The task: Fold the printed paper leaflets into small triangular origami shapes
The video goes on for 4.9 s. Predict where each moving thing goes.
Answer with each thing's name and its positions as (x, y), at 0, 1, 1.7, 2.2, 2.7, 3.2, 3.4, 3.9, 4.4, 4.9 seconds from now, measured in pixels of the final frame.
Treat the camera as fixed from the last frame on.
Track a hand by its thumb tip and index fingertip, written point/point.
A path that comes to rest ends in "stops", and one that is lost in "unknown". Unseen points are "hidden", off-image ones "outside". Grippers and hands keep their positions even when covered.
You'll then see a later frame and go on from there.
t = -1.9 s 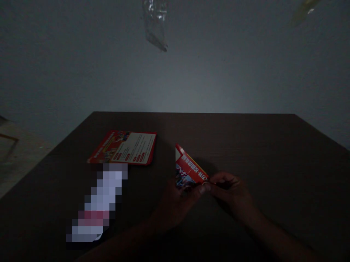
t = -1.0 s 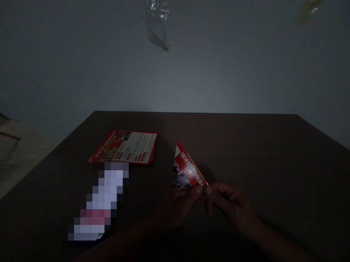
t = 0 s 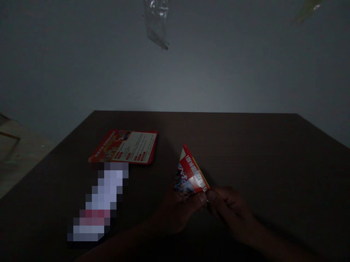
folded red printed leaflet: (190, 175) (187, 172) (195, 181) (203, 179) (205, 186) (205, 192) (207, 193) (205, 191) (197, 182) (197, 183)
left hand: (204, 195)/(202, 201) (191, 176)/(183, 162) (199, 189)/(193, 167) (207, 207)/(197, 161) (211, 215)/(203, 166) (214, 219)/(209, 173) (214, 220)/(209, 175) (210, 209)/(208, 176) (203, 194)/(197, 182) (201, 189)/(199, 184)
right hand: (210, 194)/(214, 218) (202, 198)/(202, 202) (202, 201)/(197, 195) (207, 187)/(200, 187) (210, 195)/(202, 201) (219, 201)/(198, 200) (220, 204)/(198, 204) (232, 193)/(201, 193) (223, 191)/(214, 166) (217, 186)/(212, 177)

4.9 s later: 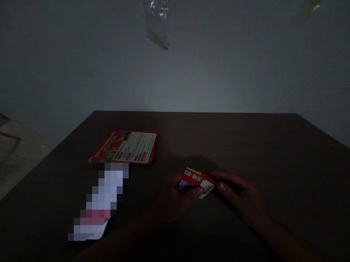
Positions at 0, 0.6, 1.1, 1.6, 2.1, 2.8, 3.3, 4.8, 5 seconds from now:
folded red printed leaflet: (197, 183) (196, 185) (196, 186) (196, 187) (196, 190) (196, 190) (197, 196) (198, 197) (199, 199)
left hand: (201, 189)/(200, 184) (201, 189)/(200, 187) (201, 189)/(201, 189) (201, 190)/(199, 189) (202, 191)/(201, 192) (203, 191)/(203, 192) (204, 191)/(200, 192) (195, 179)/(193, 194) (194, 177)/(193, 193)
right hand: (218, 185)/(212, 176) (215, 185)/(212, 185) (215, 185)/(214, 187) (213, 185)/(212, 191) (213, 187)/(213, 196) (213, 185)/(214, 198) (211, 190)/(213, 201) (212, 187)/(216, 200) (211, 185)/(215, 198)

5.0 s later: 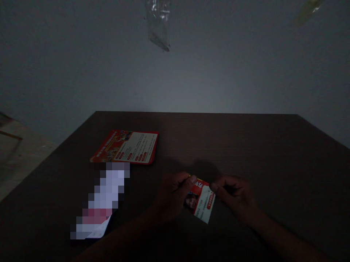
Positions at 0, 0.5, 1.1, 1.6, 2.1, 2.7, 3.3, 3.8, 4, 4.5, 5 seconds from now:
folded red printed leaflet: (199, 199) (199, 198) (200, 199) (200, 200) (199, 201) (198, 205) (200, 193) (199, 192) (197, 190) (194, 190) (197, 192)
left hand: (195, 177)/(193, 193) (194, 175)/(193, 191) (193, 173)/(186, 190) (193, 173)/(196, 193) (194, 175)/(188, 189) (202, 186)/(201, 197) (206, 192)/(205, 189) (205, 189)/(204, 188) (202, 188)/(201, 186) (200, 189)/(198, 185) (203, 188)/(204, 186)
right hand: (212, 185)/(215, 198) (213, 184)/(217, 198) (213, 185)/(217, 198) (213, 184)/(216, 196) (213, 185)/(218, 198) (210, 190)/(215, 202) (214, 182)/(219, 194) (212, 183)/(214, 195) (214, 182)/(216, 197) (218, 191)/(210, 186) (222, 191)/(213, 188)

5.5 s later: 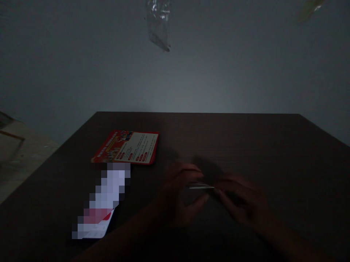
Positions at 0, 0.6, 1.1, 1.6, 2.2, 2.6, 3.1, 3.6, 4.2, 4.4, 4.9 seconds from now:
folded red printed leaflet: (199, 187) (206, 191) (202, 184) (198, 184) (199, 189) (199, 187) (197, 188) (199, 183) (196, 179) (195, 177) (198, 187)
left hand: (204, 195)/(206, 179) (204, 195)/(207, 195) (199, 189)/(203, 190) (200, 189)/(198, 183) (197, 179)/(198, 188) (193, 175)/(198, 179) (192, 175)/(196, 178) (198, 178)/(196, 169) (200, 180)/(199, 180) (198, 179)/(198, 178) (200, 189)/(199, 191)
right hand: (219, 191)/(215, 190) (218, 200)/(210, 195) (222, 191)/(216, 188) (218, 189)/(215, 191) (215, 185)/(213, 187) (215, 184)/(214, 187) (213, 185)/(212, 189) (215, 181)/(216, 186) (213, 184)/(214, 188) (209, 190)/(209, 191) (213, 182)/(210, 177)

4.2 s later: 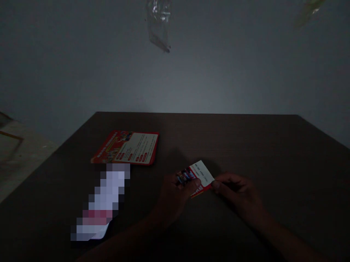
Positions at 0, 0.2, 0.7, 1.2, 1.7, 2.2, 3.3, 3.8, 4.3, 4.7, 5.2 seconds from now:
folded red printed leaflet: (196, 179) (195, 177) (198, 187) (202, 180) (203, 190) (204, 190) (200, 191) stops
left hand: (201, 180)/(199, 180) (198, 179)/(199, 178) (200, 189)/(199, 192) (205, 200)/(202, 172) (208, 213)/(210, 194) (207, 210)/(205, 202) (192, 197)/(193, 195) (192, 194)/(190, 195) (192, 190)/(188, 193) (191, 187)/(186, 190) (190, 185)/(185, 187)
right hand: (213, 184)/(214, 188) (210, 190)/(209, 192) (213, 182)/(210, 177) (216, 176)/(216, 174) (210, 181)/(212, 184) (216, 188)/(209, 184) (214, 199)/(206, 198) (213, 195)/(207, 195) (212, 190)/(208, 191) (211, 185)/(209, 190) (209, 183)/(207, 185)

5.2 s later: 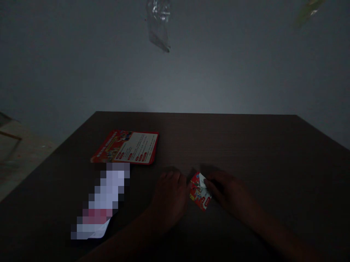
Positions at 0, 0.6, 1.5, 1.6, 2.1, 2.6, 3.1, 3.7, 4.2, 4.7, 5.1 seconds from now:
left hand: (189, 184)/(184, 186) (190, 183)/(185, 186) (190, 183)/(186, 186) (190, 182)/(186, 186) (190, 183)/(185, 185) (191, 183)/(186, 185) (195, 185)/(186, 185) (193, 186)/(185, 187) (186, 187)/(180, 190) (180, 190)/(182, 189) (196, 209)/(203, 199)
right hand: (209, 182)/(207, 185) (208, 185)/(200, 180) (206, 184)/(201, 181) stops

